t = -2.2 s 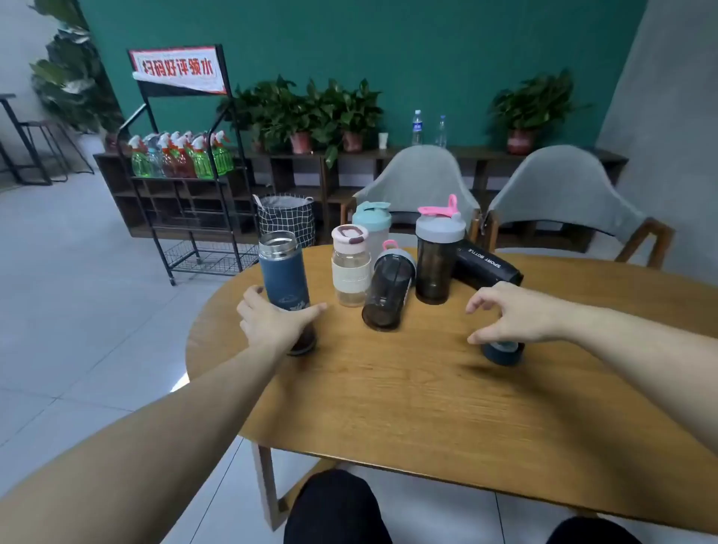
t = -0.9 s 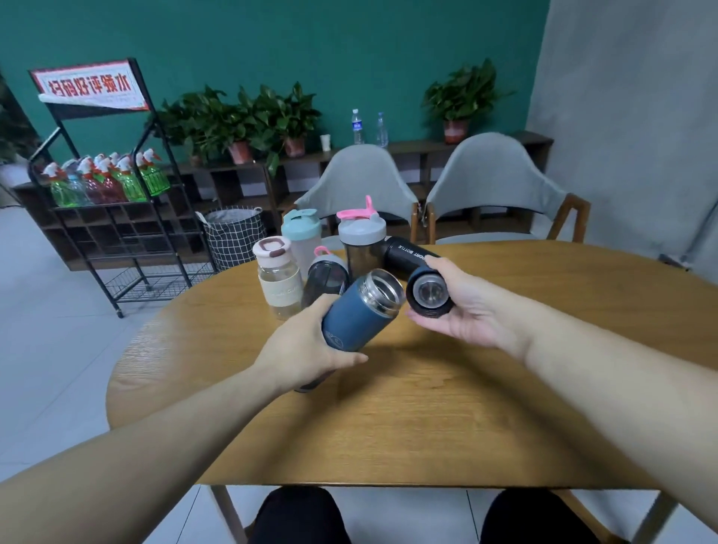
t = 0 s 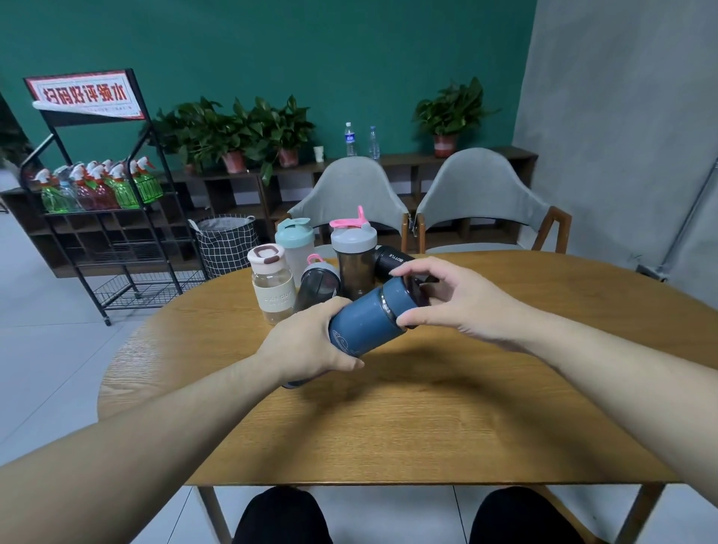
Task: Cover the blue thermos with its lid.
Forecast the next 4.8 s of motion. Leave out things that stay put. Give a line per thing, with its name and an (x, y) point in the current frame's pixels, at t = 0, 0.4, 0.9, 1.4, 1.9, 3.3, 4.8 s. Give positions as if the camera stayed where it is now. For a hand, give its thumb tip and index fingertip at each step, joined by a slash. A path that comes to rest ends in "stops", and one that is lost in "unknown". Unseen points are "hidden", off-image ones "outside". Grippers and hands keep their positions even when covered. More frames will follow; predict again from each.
blue thermos: (342, 334) (346, 332) (348, 326) (350, 322) (354, 325) (382, 333) (477, 299)
blue thermos lid: (405, 298) (418, 318) (420, 310) (419, 306) (427, 314) (460, 317) (502, 235)
left hand: (362, 364)/(359, 309) (359, 359)/(362, 302) (358, 352)/(361, 294) (359, 345)/(362, 288) (364, 348)/(369, 293) (399, 370)/(406, 311) (403, 244)/(349, 229)
right hand: (402, 324)/(391, 278) (404, 266)/(410, 287) (404, 299)/(411, 289) (407, 323)/(408, 281) (418, 340)/(408, 287) (438, 326)/(433, 289) (458, 280)/(486, 252)

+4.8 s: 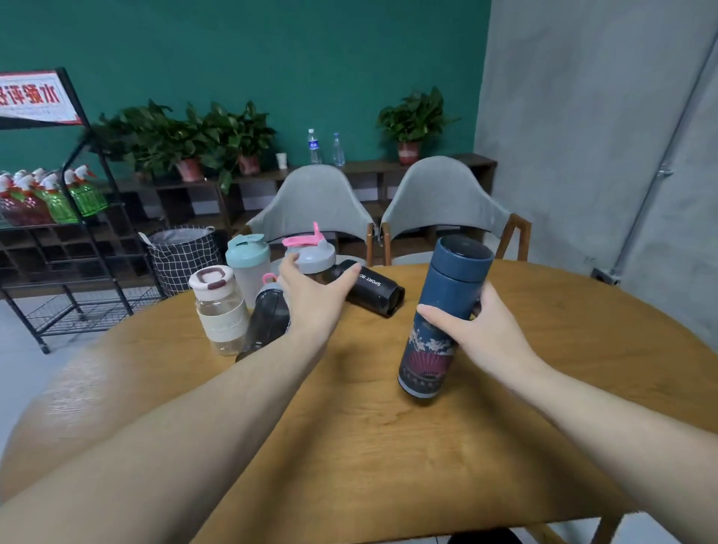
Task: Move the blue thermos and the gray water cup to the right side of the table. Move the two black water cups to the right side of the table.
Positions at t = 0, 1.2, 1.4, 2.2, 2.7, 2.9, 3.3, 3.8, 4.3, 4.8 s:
blue thermos: (440, 328) (534, 305) (579, 290) (589, 250) stops
blue thermos lid: (462, 257) (553, 240) (592, 232) (602, 204) stops
gray shaker cup with raised pink tab: (314, 275) (441, 267) (499, 260) (547, 254) (550, 253) (547, 245) stops
black MYPROTEIN shaker with gray and pink lid: (266, 321) (266, 321) (266, 321) (266, 321) (266, 321) (266, 321) (266, 321) (266, 321) (271, 315) (293, 315)
left hand: (359, 266)/(301, 250) (472, 253)/(421, 228) (530, 248)/(477, 221) (578, 243)/(532, 224) (586, 250)/(525, 223) (570, 253)/(514, 228) (475, 297)/(463, 291) (341, 332)/(321, 295) (299, 346)/(291, 308) (305, 347)/(294, 287)
right hand: (418, 308)/(448, 274) (511, 284)/(547, 264) (555, 273)/(588, 252) (575, 237)/(600, 222) (579, 258)/(611, 227) (591, 256)/(620, 236) (534, 263)/(550, 242) (406, 288)/(422, 262) (351, 304)/(372, 272) (366, 312)/(384, 282)

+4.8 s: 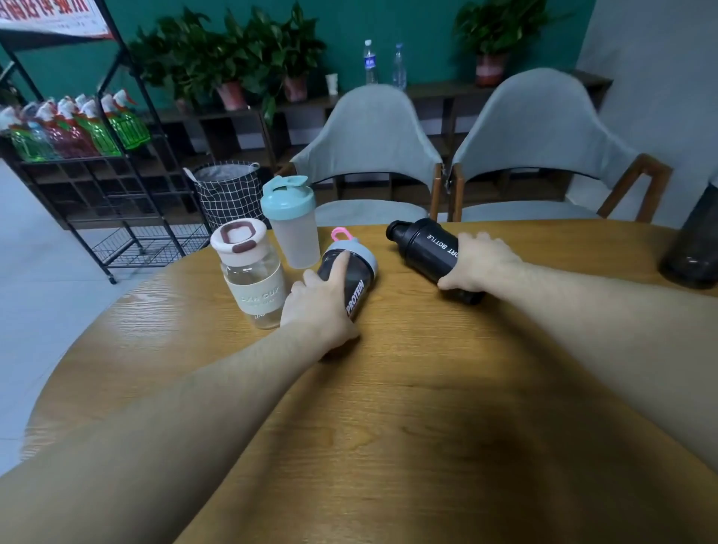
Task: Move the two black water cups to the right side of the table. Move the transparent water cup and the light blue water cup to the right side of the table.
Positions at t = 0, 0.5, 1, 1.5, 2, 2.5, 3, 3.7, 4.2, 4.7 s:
black MYPROTEIN shaker with gray and pink lid: (342, 289) (415, 297) (640, 280) outside outside outside outside stops
black sport bottle: (439, 257) (531, 255) outside outside outside outside outside stops
left hand: (355, 330)/(344, 250) (448, 313)/(384, 248) outside/(604, 254) outside outside outside outside/(652, 284) (316, 326)/(267, 336) (284, 275)/(222, 254) (269, 259)/(230, 243)
right hand: (435, 288)/(461, 248) (525, 285)/(551, 259) outside outside outside outside outside (447, 323)/(467, 289) (321, 263)/(360, 231) (274, 235)/(320, 205)

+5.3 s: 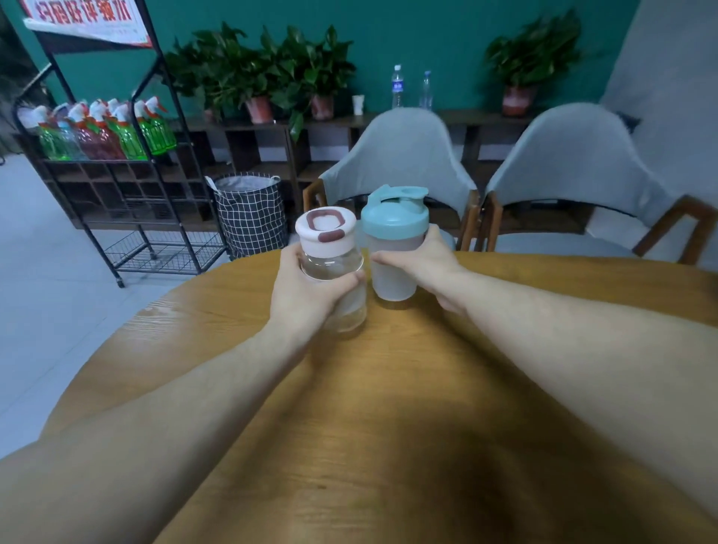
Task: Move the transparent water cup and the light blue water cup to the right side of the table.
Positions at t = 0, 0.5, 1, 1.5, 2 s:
transparent cup with white lid and sleeve: (333, 270) (536, 290) outside outside outside
shaker cup with light blue lid: (394, 245) (680, 263) outside outside outside
left hand: (364, 274)/(325, 246) (629, 316)/(545, 259) outside outside outside
right hand: (374, 250)/(412, 227) (637, 270)/(674, 235) outside outside outside

